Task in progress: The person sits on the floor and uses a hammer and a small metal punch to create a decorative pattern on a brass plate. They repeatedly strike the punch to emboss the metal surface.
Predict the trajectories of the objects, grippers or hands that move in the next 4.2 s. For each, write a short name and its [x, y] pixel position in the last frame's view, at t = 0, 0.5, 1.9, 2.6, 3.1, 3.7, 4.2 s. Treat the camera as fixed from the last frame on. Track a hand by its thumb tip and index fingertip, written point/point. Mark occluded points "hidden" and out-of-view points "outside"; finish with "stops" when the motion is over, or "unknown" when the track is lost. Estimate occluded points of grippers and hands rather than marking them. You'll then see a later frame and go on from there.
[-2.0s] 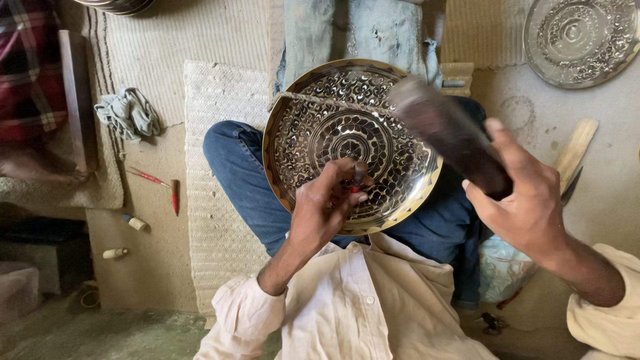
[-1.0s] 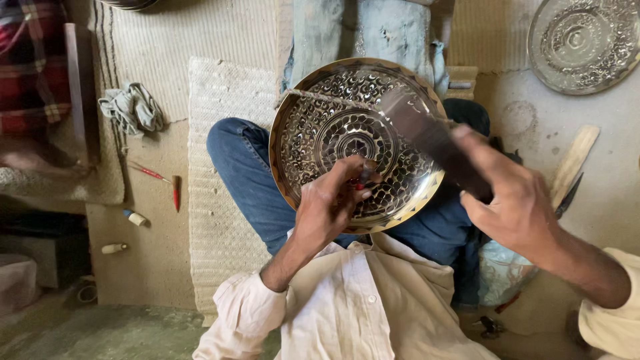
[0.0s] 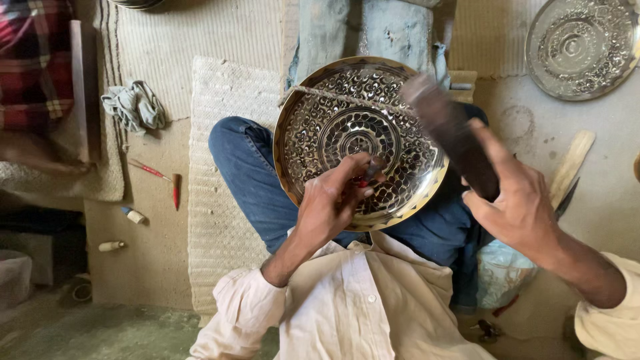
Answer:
dark wooden mallet: [455, 138] [476, 161] [457, 227] [501, 201] [452, 204] [461, 200] [468, 201]
metal punch with red band: [367, 176] [346, 162] [389, 217] [394, 203] stops
left hand: [364, 188]/[370, 158] [353, 174]/[354, 142] [373, 228]/[418, 209] [373, 209]/[408, 194] [369, 208]/[404, 199] [382, 206]/[418, 200] [366, 211]/[417, 199]
right hand: [469, 195]/[456, 132] [461, 198]/[490, 161] [463, 253]/[494, 230] [462, 242]/[489, 207] [467, 235]/[492, 198] [464, 234]/[487, 192] [461, 233]/[482, 200]

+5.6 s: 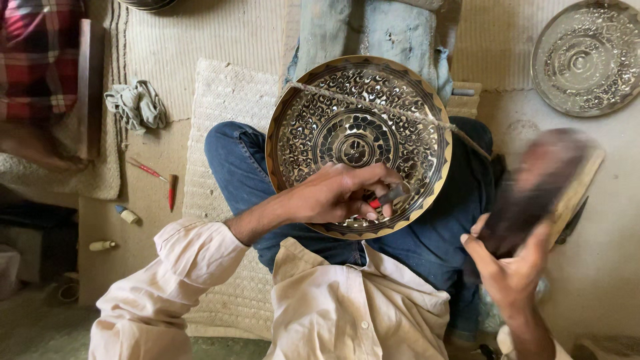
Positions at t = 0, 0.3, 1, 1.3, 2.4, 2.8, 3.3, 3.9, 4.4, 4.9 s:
dark wooden mallet: [527, 200] [449, 202] [466, 189] [442, 199] [526, 213] [512, 187] [515, 181] [466, 177] [475, 169] [450, 183]
metal punch with red band: [383, 199] [383, 198] [384, 199] [381, 200] [362, 174] [378, 190] [377, 186] [379, 189] stops
left hand: [377, 216]/[402, 185] [378, 214]/[398, 183] [378, 216]/[398, 185] [380, 218]/[392, 190] [357, 189]/[373, 162] [369, 205]/[390, 174] [374, 205]/[389, 166] [372, 204]/[394, 168] stops
right hand: [466, 233]/[490, 214] [467, 234]/[492, 188] [460, 228]/[489, 174] [462, 231]/[479, 181] [453, 222]/[494, 204] [463, 222]/[507, 200] [464, 223]/[504, 174] [463, 219]/[489, 160] [468, 217]/[473, 165] [470, 215]/[490, 157]

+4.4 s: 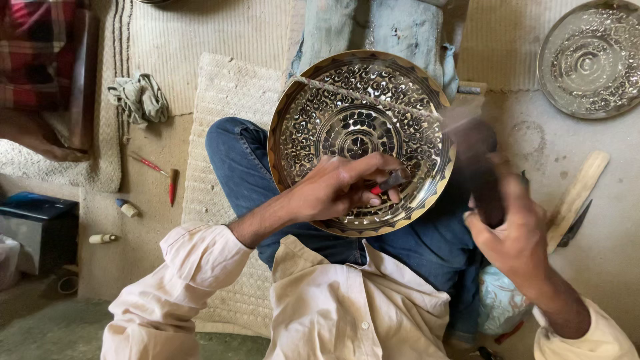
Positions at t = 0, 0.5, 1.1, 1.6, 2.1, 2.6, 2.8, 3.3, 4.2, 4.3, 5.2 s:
dark wooden mallet: [480, 168] [454, 181] [476, 171] [582, 172] [433, 165] [468, 130] [462, 133] [441, 150] [431, 156] [442, 148] [445, 128]
metal punch with red band: [386, 185] [386, 187] [364, 170] [380, 180] [373, 177] [376, 176] [376, 177] [374, 177] [367, 177] [349, 166] [363, 171]
left hand: [377, 196]/[400, 167] [375, 199]/[402, 165] [365, 184]/[369, 150] [373, 193]/[391, 163] [371, 187]/[385, 160] [364, 189]/[381, 154] [365, 190]/[381, 153] [365, 189]/[383, 156] [357, 185]/[376, 159] [356, 177]/[353, 149] [358, 183]/[364, 152]
right hand: [472, 216]/[478, 164] [474, 214]/[495, 156] [476, 207]/[503, 155] [500, 185]/[583, 151] [467, 193]/[478, 140] [464, 192]/[482, 118] [462, 192]/[478, 117] [467, 193]/[454, 129] [468, 192]/[452, 133] [473, 184]/[467, 125] [463, 180]/[461, 112]

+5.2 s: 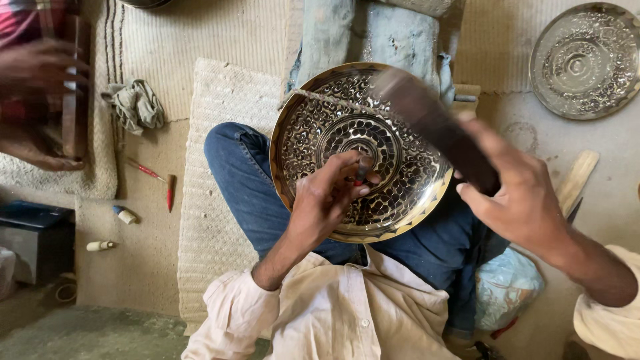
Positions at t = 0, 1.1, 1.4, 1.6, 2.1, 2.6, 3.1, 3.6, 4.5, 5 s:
dark wooden mallet: [443, 132] [456, 128] [430, 164] [430, 162] [543, 196] [521, 245] [459, 234] [504, 225] [461, 225] [527, 230]
metal punch with red band: [361, 174] [362, 173] [361, 178] [361, 178] [374, 179] [394, 225] [394, 227] [396, 228] [393, 228] [398, 222]
left hand: [356, 186]/[361, 155] [350, 186]/[362, 154] [357, 187]/[362, 158] [358, 187]/[364, 157] [372, 196]/[384, 162] [378, 240]/[417, 223] [381, 244]/[420, 221] [378, 244]/[417, 225] [378, 244]/[417, 227] [380, 237]/[420, 217]
right hand: [461, 183]/[459, 116] [467, 187]/[461, 123] [470, 186]/[458, 125] [471, 188]/[454, 126] [452, 211]/[483, 196] [458, 262]/[486, 254] [464, 263]/[490, 242] [470, 262]/[503, 225] [472, 257]/[492, 222] [473, 255]/[507, 230]

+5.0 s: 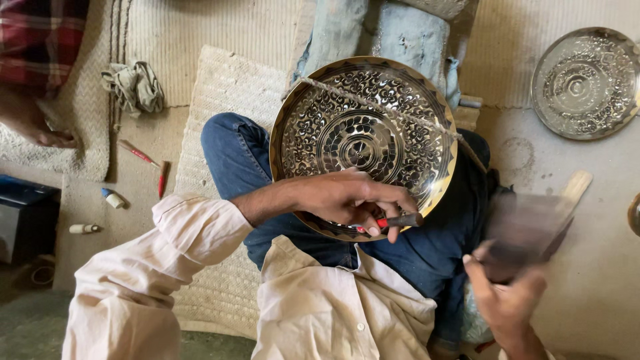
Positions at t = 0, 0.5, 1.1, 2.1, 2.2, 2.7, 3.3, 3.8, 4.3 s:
dark wooden mallet: [518, 238] [495, 222] [490, 209] [447, 206] [498, 199] [467, 209] [445, 205] [484, 192] [439, 203]
metal punch with red band: [393, 221] [391, 210] [388, 207] [387, 208] [389, 208] [389, 209] [386, 202] stops
left hand: [375, 235]/[416, 217] [379, 224]/[412, 200] [378, 220]/[408, 195] [371, 217]/[414, 200] [376, 221]/[412, 200] [375, 218]/[413, 201] [373, 211]/[403, 194] [381, 217]/[412, 196] [384, 209]/[419, 188]
right hand: [464, 261]/[499, 236] [465, 247]/[527, 223] [459, 247]/[491, 208] [463, 240]/[490, 190] [461, 238]/[490, 196] [466, 241]/[478, 199] [461, 236]/[487, 206] [449, 236]/[499, 208] [457, 239]/[477, 217]

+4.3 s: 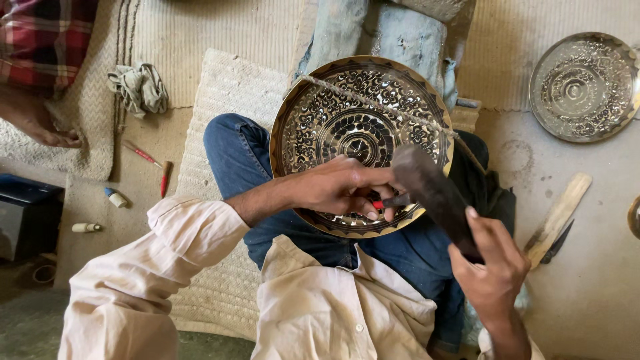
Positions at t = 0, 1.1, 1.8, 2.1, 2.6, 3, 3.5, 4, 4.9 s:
dark wooden mallet: [440, 203] [446, 204] [460, 205] [495, 198] [454, 203] [539, 239] [458, 212] [515, 213] [461, 213]
left hand: [384, 209]/[421, 187] [369, 213]/[414, 194] [377, 215]/[411, 194] [374, 213]/[412, 197] [382, 206]/[410, 182] [377, 213]/[410, 198] [375, 210]/[413, 197] [374, 213]/[410, 199] [371, 211]/[411, 203]
right hand: [458, 239]/[478, 217] [462, 241]/[492, 196] [459, 244]/[494, 193] [466, 246]/[492, 202] [454, 243]/[487, 202] [470, 241]/[558, 233] [461, 244]/[498, 203] [470, 245]/[506, 208] [470, 245]/[491, 204]

